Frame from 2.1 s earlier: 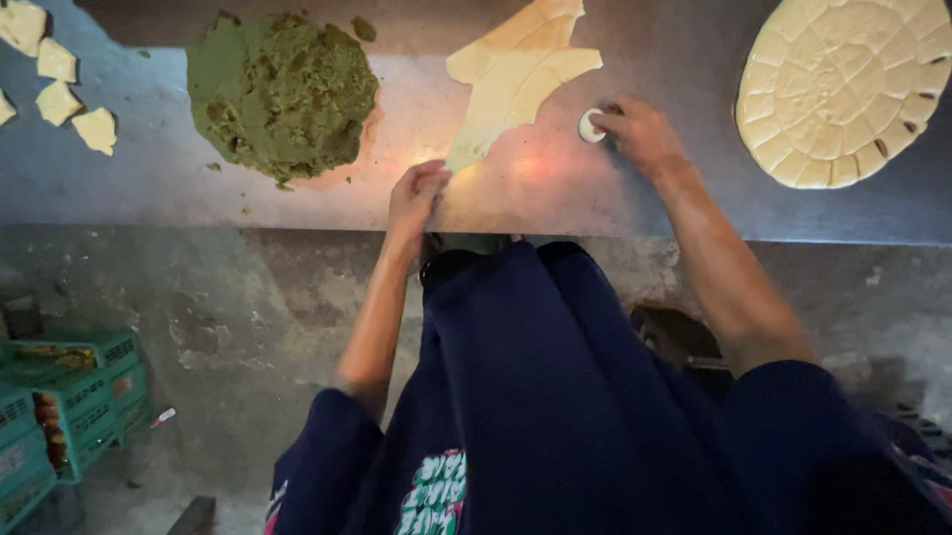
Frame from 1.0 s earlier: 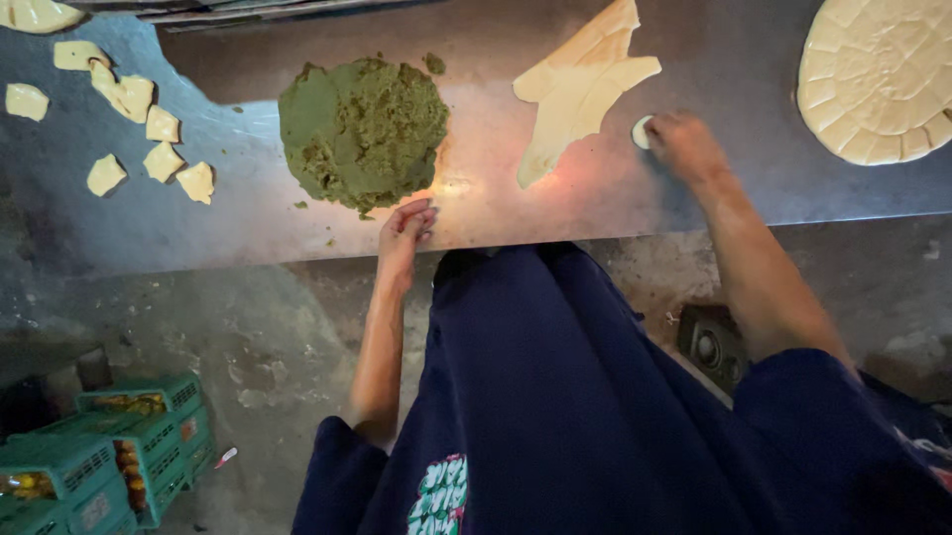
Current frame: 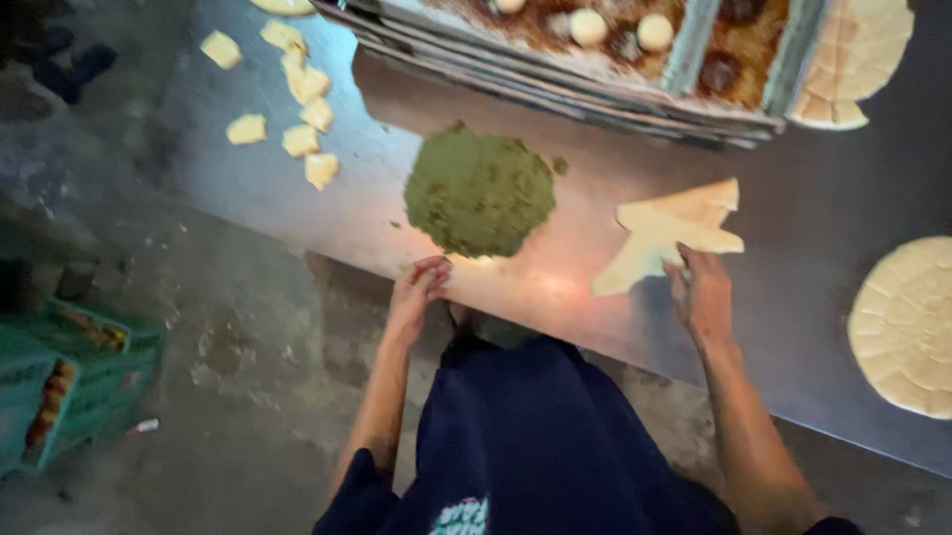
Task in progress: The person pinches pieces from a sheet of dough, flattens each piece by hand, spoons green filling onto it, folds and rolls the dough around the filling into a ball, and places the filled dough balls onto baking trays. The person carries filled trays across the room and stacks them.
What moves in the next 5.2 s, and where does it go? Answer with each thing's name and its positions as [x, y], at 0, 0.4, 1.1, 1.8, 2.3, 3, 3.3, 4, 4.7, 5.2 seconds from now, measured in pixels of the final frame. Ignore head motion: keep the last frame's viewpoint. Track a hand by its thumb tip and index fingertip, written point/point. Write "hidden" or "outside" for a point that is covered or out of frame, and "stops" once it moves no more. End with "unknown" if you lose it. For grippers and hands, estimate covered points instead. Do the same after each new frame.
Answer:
metal baking tray of dough balls: [543, 30] [543, 30] outside [575, 91] [743, 224] outside outside outside outside outside
filled dough ball: [583, 143] outside [784, 417] stops
left hand: [432, 270]/[438, 260] [370, 252]/[377, 242] [398, 263]/[401, 251] [413, 122]/[432, 119] [630, 239]/[629, 240] outside outside outside outside outside
right hand: [664, 263]/[676, 249] outside [695, 16]/[707, 28] [697, 250]/[697, 241] [816, 494]/[813, 486] outside outside outside outside outside

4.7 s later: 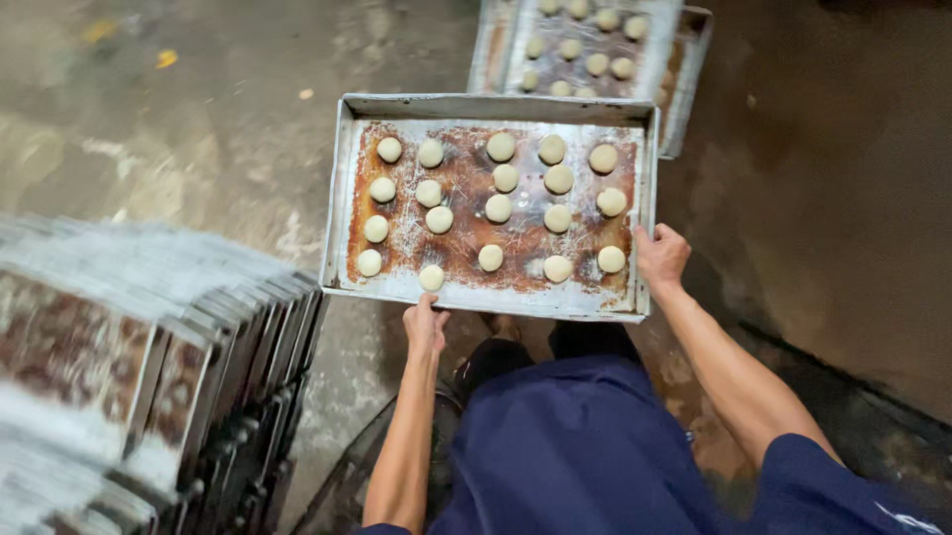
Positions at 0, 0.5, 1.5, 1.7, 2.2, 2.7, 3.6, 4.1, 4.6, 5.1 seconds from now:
metal baking tray of dough balls: [491, 205] [570, 131] [600, 76] [600, 76] [600, 76] [600, 76] hidden hidden hidden hidden
left hand: [435, 285]/[439, 291] [520, 166]/[522, 168] [465, 215]/[462, 217] [449, 199]/[447, 195] [530, 208]/[522, 198] [729, 529]/[726, 520] outside outside outside outside
right hand: [637, 220]/[652, 241] [702, 118]/[714, 145] [646, 229]/[653, 220] [646, 288]/[654, 271] [587, 436]/[591, 430] outside outside outside unknown

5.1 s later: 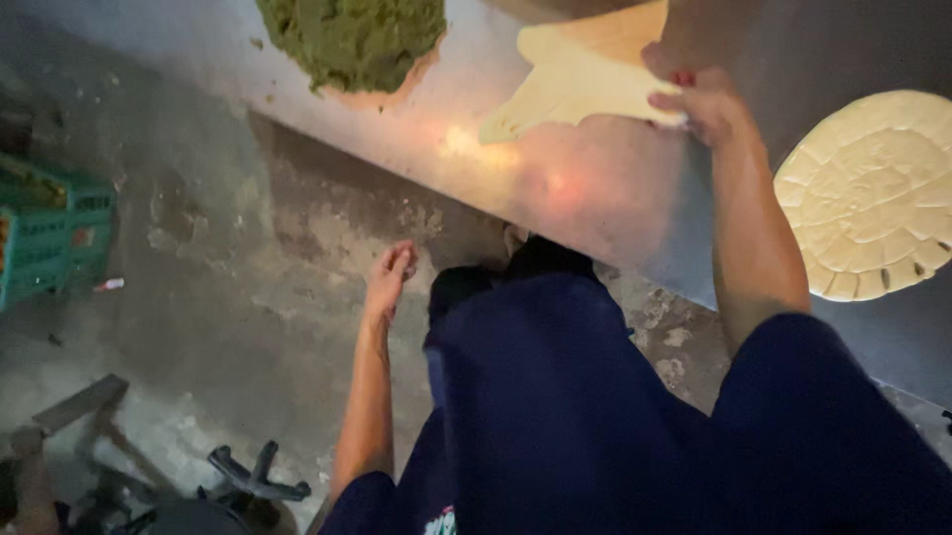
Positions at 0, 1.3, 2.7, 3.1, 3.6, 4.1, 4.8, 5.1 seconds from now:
small dough piece with filling: hidden [302, 107] [288, 90] [303, 95] outside [561, 128] [575, 174] [577, 177]
left hand: [411, 244]/[418, 235] [279, 89]/[305, 87] [276, 80]/[299, 72] [291, 44]/[313, 82] outside [551, 130]/[571, 106] [575, 177]/[593, 147] [587, 167]/[592, 162]
right hand: [644, 98]/[655, 77] outside outside [441, 1]/outside [426, 24]/outside [562, 140]/[575, 121] [579, 171]/[588, 163] [585, 175]/[587, 164]

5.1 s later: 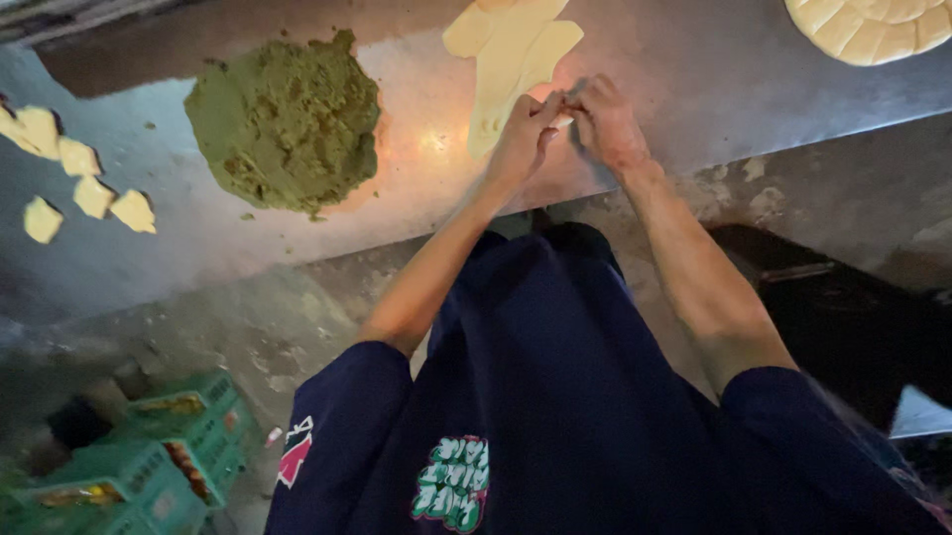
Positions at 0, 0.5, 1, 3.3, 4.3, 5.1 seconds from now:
torn dough sheet: [510, 53] [510, 53] [510, 53] [508, 32] [506, 11] [517, 21]
small dough piece with filling: [562, 116] [555, 112] [619, 87] hidden hidden hidden
small dough piece with filling: hidden hidden hidden hidden outside [311, 217]
left hand: [566, 100]/[567, 91] [551, 100]/[561, 74] [455, 139]/[460, 115] [474, 129]/[484, 108] outside [273, 207]/[304, 199]
right hand: [569, 110]/[565, 99] [560, 115]/[553, 96] [624, 82]/[621, 72] outside outside [355, 31]/[335, 23]

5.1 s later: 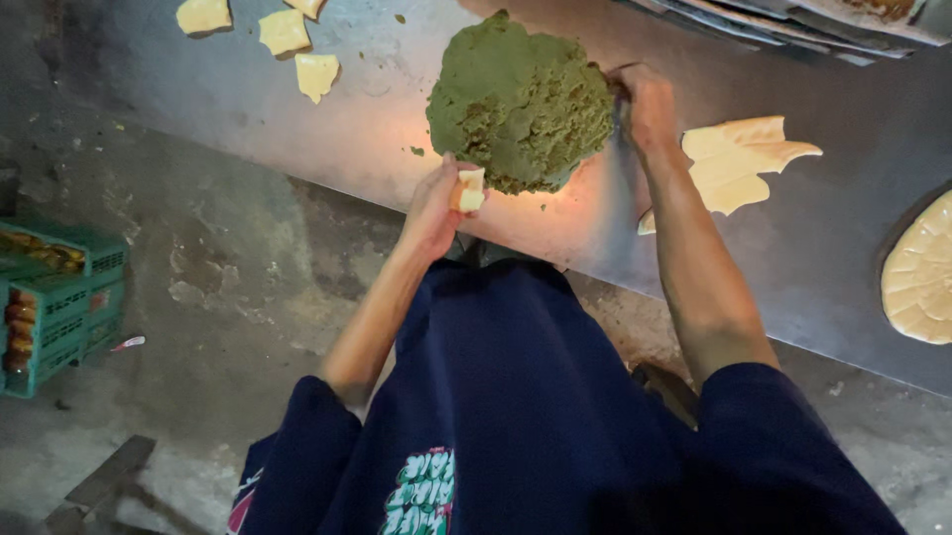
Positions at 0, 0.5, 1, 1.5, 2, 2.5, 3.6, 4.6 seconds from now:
small dough piece with filling: [470, 190] [479, 164] [592, 129] [624, 164] [501, 194] [598, 130] [728, 239] [749, 237]
left hand: [447, 161]/[474, 172] [461, 115]/[475, 161] [582, 123]/[592, 107] [616, 155]/[628, 139] [495, 194]/[500, 176] [591, 126]/[596, 109] [722, 248]/[724, 234] [661, 213]/[679, 195]
right hand: [615, 81]/[607, 65] [617, 107]/[619, 86] [602, 139]/[607, 117] [658, 184]/[660, 154] [601, 138]/[600, 119] [642, 147]/[642, 135] [732, 241]/[734, 231] [751, 240]/[763, 224]

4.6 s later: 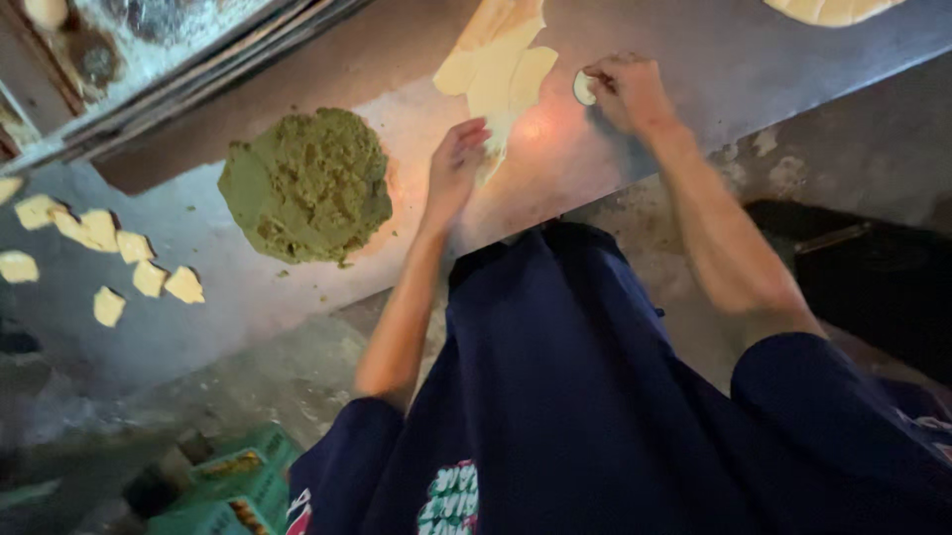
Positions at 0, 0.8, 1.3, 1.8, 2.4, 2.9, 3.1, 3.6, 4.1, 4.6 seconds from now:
torn dough sheet: [497, 68] [497, 68] [497, 68] [497, 68] [494, 73] [503, 46] [508, 42] [497, 57] stops
flat dough piece: hidden hidden hidden hidden hidden outside outside [403, 207] [322, 252] [328, 208]
left hand: [482, 148]/[483, 119] [430, 243]/[429, 229] [369, 261]/[367, 248] [422, 216]/[425, 200] [456, 38]/[440, 26] [504, 38]/[460, 3] [518, 28]/[479, 2] [408, 192]/[401, 186] [332, 257]/[325, 238] [314, 208]/[319, 193]
right hand: [590, 87]/[586, 66] [547, 24]/outside outside outside [464, 49]/[450, 32] outside outside [409, 161]/[388, 152] [397, 166]/[376, 153] [379, 146]/[367, 117]

